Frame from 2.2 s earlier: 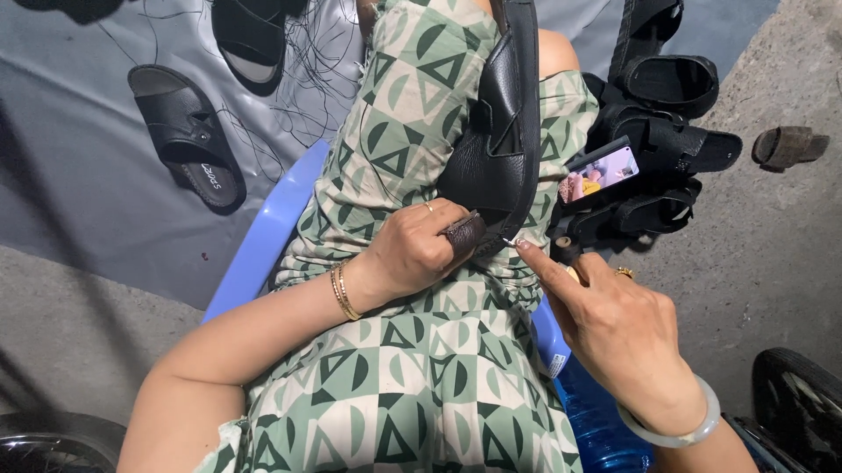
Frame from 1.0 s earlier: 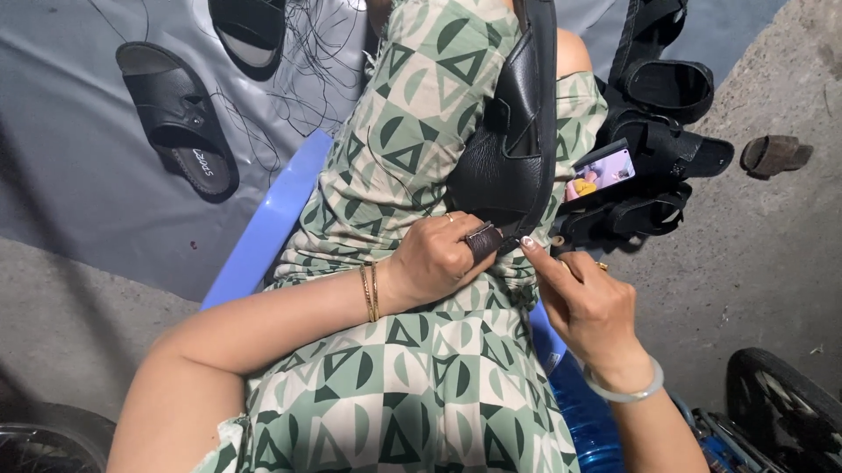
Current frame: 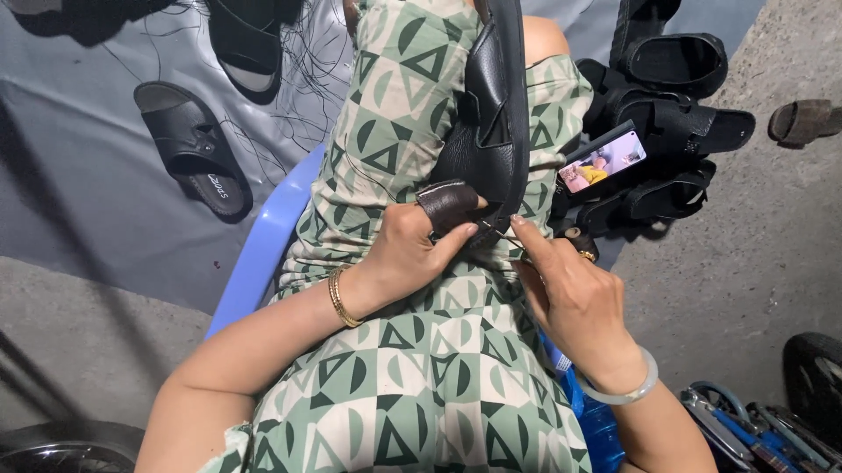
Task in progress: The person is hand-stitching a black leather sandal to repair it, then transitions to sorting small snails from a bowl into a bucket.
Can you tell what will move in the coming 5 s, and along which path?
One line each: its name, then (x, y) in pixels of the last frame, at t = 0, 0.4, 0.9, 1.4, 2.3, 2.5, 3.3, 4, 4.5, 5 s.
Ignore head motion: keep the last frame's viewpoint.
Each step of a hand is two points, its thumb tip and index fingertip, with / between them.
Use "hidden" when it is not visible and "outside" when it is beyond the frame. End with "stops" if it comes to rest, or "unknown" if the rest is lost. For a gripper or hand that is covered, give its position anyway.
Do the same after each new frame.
wooden-handled stitching awl: (529, 255) (537, 261) (562, 305) (537, 272) (552, 273) (550, 272) (549, 254) (530, 246) (529, 295) (535, 298)
left hand: (477, 218)/(482, 208) (480, 237)/(494, 195) (492, 253)/(496, 197) (503, 230)/(485, 222) (454, 249)/(440, 239) (473, 262)/(457, 237) (501, 275)/(471, 273) (484, 277)/(461, 267) (426, 212)/(428, 210) (470, 297)/(434, 285)
right hand: (522, 262)/(514, 223) (537, 277)/(523, 228) (566, 302)/(543, 295) (547, 242)/(535, 256) (536, 275)/(513, 239) (541, 275)/(508, 241) (553, 262)/(531, 236) (524, 274)/(522, 240) (518, 250)/(490, 265) (530, 262)/(535, 272)

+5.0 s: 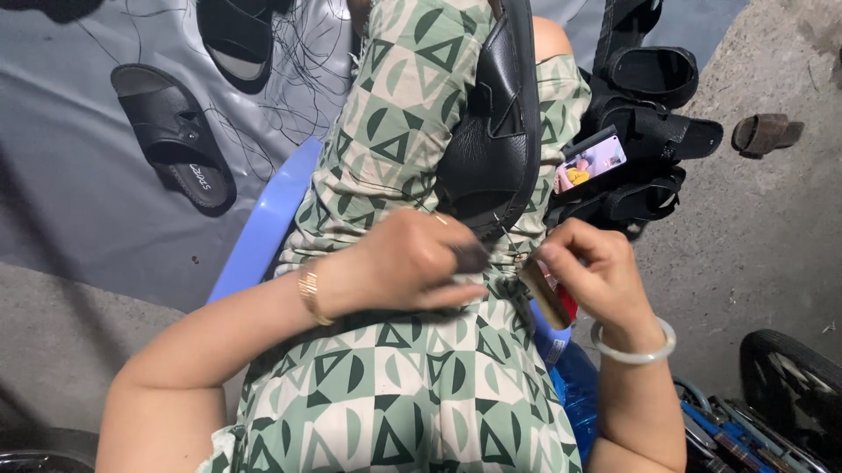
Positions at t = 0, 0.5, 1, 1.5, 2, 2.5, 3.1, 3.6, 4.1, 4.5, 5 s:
wooden-handled stitching awl: (539, 288) (531, 265) (537, 254) (530, 258) (526, 248) (526, 248) (562, 274) (552, 263) (528, 277) stops
black stitching thread: hidden hidden hidden hidden hidden hidden hidden (538, 246) (554, 241) stops
left hand: (481, 286)/(444, 274) (494, 275)/(503, 266) (499, 257)/(501, 252) (491, 211)/(503, 201) (509, 221)/(512, 207) (485, 227)/(485, 231) (502, 247)/(494, 181) (507, 239)/(495, 196) (484, 242)/(474, 230) (471, 234)/(433, 236) (488, 280)/(495, 280)
right hand: (535, 253)/(539, 263) (523, 262)/(524, 271) (519, 260)/(527, 217) (508, 257)/(521, 215) (513, 252)/(520, 215) (515, 252)/(517, 221) (571, 290)/(550, 242) (524, 240)/(523, 243) (532, 240)/(528, 256) (542, 234)/(536, 248) (533, 233)/(524, 248)

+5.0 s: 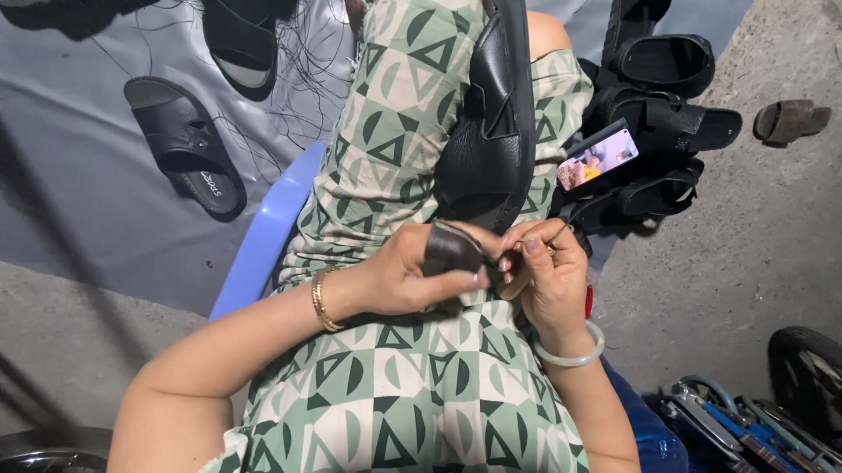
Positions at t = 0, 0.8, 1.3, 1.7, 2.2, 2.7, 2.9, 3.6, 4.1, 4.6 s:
wooden-handled stitching awl: (521, 276) (537, 276) (579, 247) (579, 247) (571, 258) (561, 255) (556, 250) (531, 241) stops
black stitching thread: (550, 236) (390, 172) (423, 208) (455, 275) hidden hidden hidden hidden hidden hidden
left hand: (481, 282)/(489, 281) (483, 239)/(470, 211) (447, 193)/(430, 179) (433, 294)/(407, 292) (454, 224)/(466, 224) (481, 234)/(464, 227) (471, 228)/(456, 247) (475, 235)/(473, 230) (466, 215)/(454, 222) (498, 225)/(496, 221)
right hand: (531, 233)/(523, 248) (549, 240)/(543, 253) (550, 240)/(558, 223) (561, 239)/(564, 206) (548, 266)/(537, 239) (559, 247)/(521, 218) (549, 250)/(520, 222) (527, 248)/(516, 220) stops

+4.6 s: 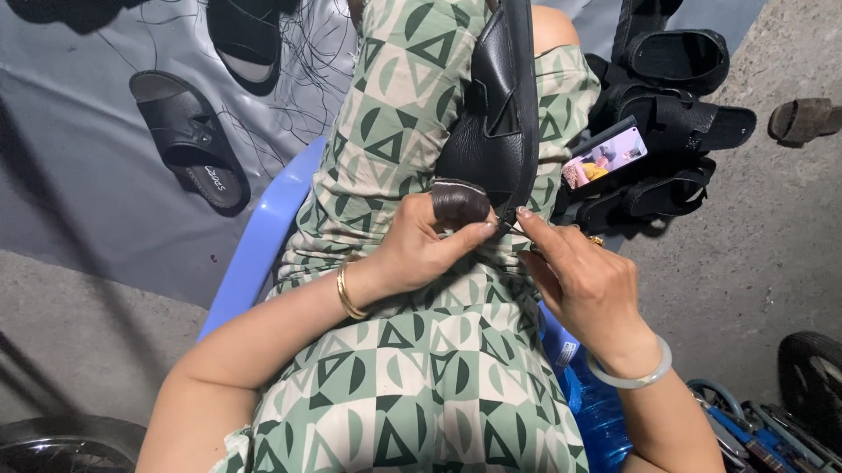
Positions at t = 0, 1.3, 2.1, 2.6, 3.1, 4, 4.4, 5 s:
wooden-handled stitching awl: (534, 246) (528, 243) (527, 248) (530, 250) (533, 254) (531, 244) (531, 245) (578, 260)
left hand: (498, 227)/(496, 222) (483, 231)/(479, 225) (501, 235)/(505, 227) (503, 239)/(509, 241) (491, 216)/(495, 215) (478, 214)/(476, 179) (497, 217)/(505, 191) (496, 232)/(499, 184)
right hand: (528, 251)/(520, 217) (531, 251)/(521, 220) (525, 253)/(519, 218) (523, 255)/(518, 219) (525, 255)/(520, 221) (525, 248)/(520, 220) (526, 248)/(521, 221) (565, 273)/(533, 230)

